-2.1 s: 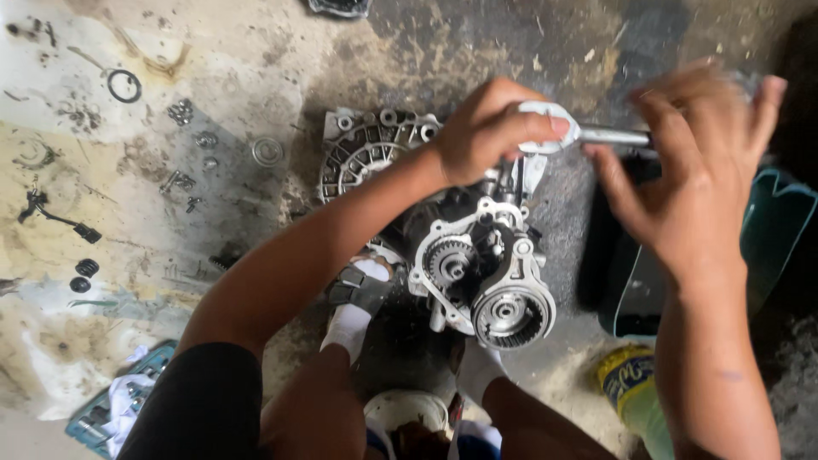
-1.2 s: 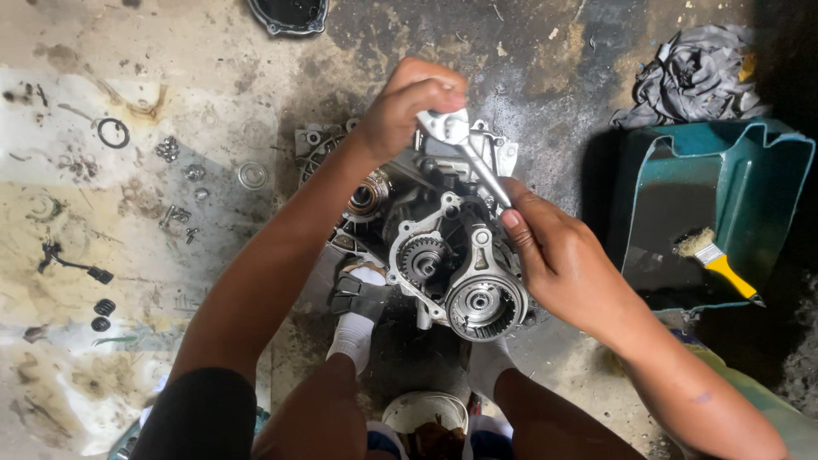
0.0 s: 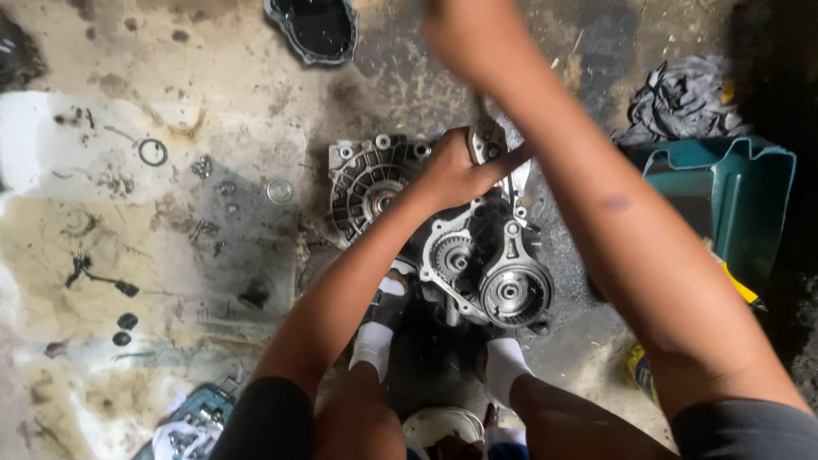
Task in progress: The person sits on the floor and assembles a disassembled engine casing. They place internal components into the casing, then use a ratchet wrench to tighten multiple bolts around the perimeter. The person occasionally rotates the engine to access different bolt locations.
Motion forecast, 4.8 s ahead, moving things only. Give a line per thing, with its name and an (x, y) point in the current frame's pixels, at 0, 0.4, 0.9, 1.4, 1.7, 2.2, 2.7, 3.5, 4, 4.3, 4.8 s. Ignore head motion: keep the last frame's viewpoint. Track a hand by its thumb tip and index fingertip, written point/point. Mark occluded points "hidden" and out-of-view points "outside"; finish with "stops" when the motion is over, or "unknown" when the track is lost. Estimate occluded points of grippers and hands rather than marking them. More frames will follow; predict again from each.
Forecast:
chrome ratchet wrench with extension: (482, 100) (444, 177) (524, 91) (445, 165) (520, 144) (462, 104) (539, 94) (544, 131) (498, 102) (380, 162) (366, 207)
left hand: (508, 137)/(500, 148) (487, 86)/(456, 130) (487, 126)/(486, 134) (481, 91)/(468, 121) (487, 108)/(474, 144) (500, 127)/(493, 131) (499, 127)/(502, 127) (501, 154)/(504, 135) (416, 138)/(434, 128) (326, 140)/(318, 126) (332, 148)/(326, 133)

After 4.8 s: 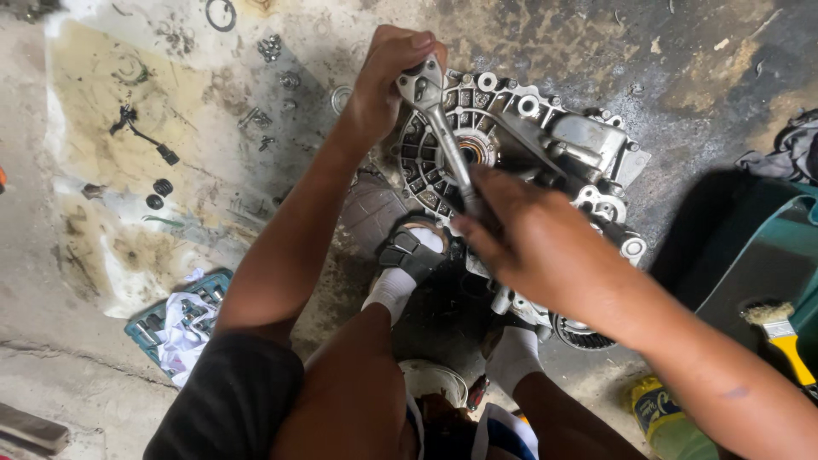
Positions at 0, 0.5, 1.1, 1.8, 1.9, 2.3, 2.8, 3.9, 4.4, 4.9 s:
chrome ratchet wrench with extension: (451, 153) (426, 25) (432, 117) (352, 265) (344, 260) (321, 231) (404, 113) (443, 92) (345, 158) (331, 33)
left hand: (430, 67)/(434, 47) (366, 75)/(374, 104) (355, 157)/(332, 155) (371, 172)/(371, 190) (381, 174)/(376, 189) (308, 127)/(313, 158) (319, 163)/(343, 150) (411, 128)/(413, 120) (394, 91)/(372, 107) (360, 75)/(369, 106)
right hand: (463, 225)/(471, 185) (553, 64)/outside (540, 144)/(602, 42) (324, 336)/(332, 323) (306, 333)/(306, 324) (324, 323)/(335, 328) unknown

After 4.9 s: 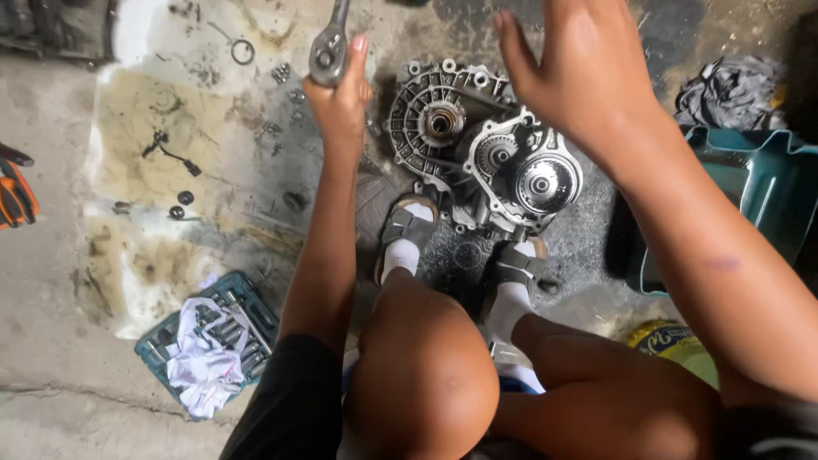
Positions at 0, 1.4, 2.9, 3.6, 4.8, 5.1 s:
chrome ratchet wrench with extension: (337, 19) (397, 194) (339, 206) (397, 79) (377, 186) (428, 157)
left hand: (358, 47)/(365, 73) (415, 154)/(399, 145) (388, 115)/(376, 110) (396, 118)/(382, 120) (389, 115)/(376, 115) (427, 162)/(406, 123)
right hand: (508, 37)/outside (397, 235)/(407, 224) (319, 209)/(320, 192) (399, 95)/(423, 53) (363, 208)/(366, 200) (462, 174)/(457, 161)

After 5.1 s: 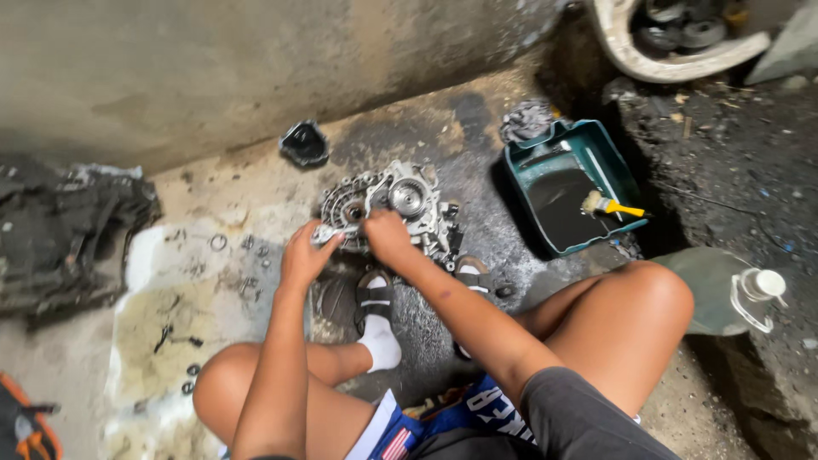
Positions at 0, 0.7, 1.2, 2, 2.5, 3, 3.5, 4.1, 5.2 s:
chrome ratchet wrench with extension: (345, 231) (272, 216) (170, 186) (318, 405) hidden hidden hidden hidden hidden
left hand: (345, 234)/(325, 220) (285, 202)/(294, 207) (159, 172)/(190, 200) (341, 348)/(348, 368) (354, 253)/(341, 255) (343, 256)/(338, 258) (344, 251)/(331, 256) (339, 251)/(334, 266) (350, 246)/(341, 249)
right hand: (370, 230)/(363, 225) (443, 344)/(446, 341) (467, 310)/(465, 300) (587, 237)/(574, 236) (405, 184)/(398, 184) (391, 145)/(387, 143) (388, 122)/(387, 119) (461, 96)/(459, 94) (474, 191)/(473, 182)

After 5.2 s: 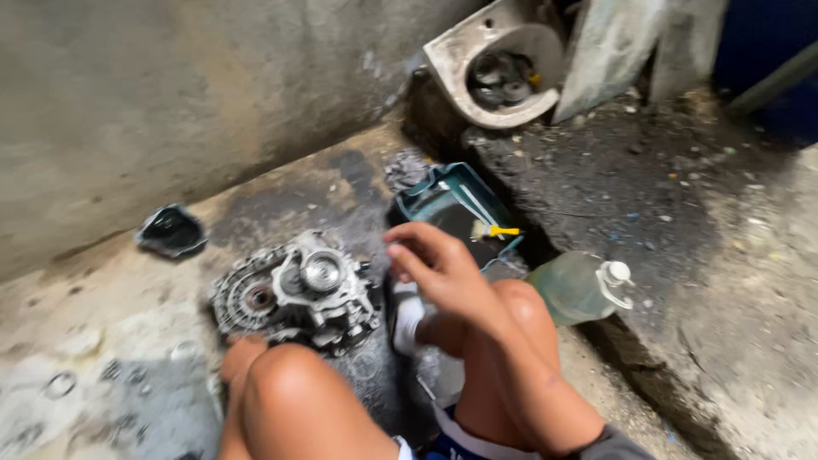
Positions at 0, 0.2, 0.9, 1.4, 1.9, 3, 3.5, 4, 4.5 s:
left hand: (253, 335)/(242, 341) (251, 340)/(246, 342) (241, 333)/(223, 344) (235, 339)/(236, 359) (244, 339)/(233, 350) (250, 331)/(241, 349) (246, 328)/(231, 335) (243, 325)/(243, 349) (246, 327)/(239, 347)
right hand: (393, 254)/(388, 245) (379, 221)/(372, 215) (295, 258)/(303, 244) (325, 229)/(331, 226) (374, 279)/(375, 279) (353, 302)/(350, 297) (353, 298)/(346, 290) (350, 293)/(341, 284) (356, 289)/(354, 278)

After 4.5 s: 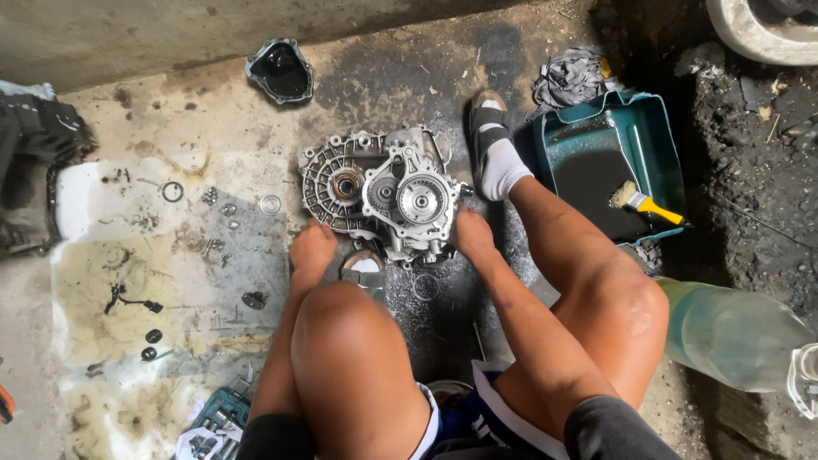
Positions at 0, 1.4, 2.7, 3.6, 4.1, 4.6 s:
left hand: (330, 208)/(319, 222) (344, 208)/(323, 226) (324, 209)/(315, 216) (342, 232)/(342, 234) (342, 319)/(346, 323) (324, 440)/(320, 444)
right hand: (453, 213)/(455, 199) (450, 230)/(452, 209) (429, 200)/(428, 184) (412, 173)/(405, 161) (438, 205)/(425, 193) (442, 213)/(444, 207)

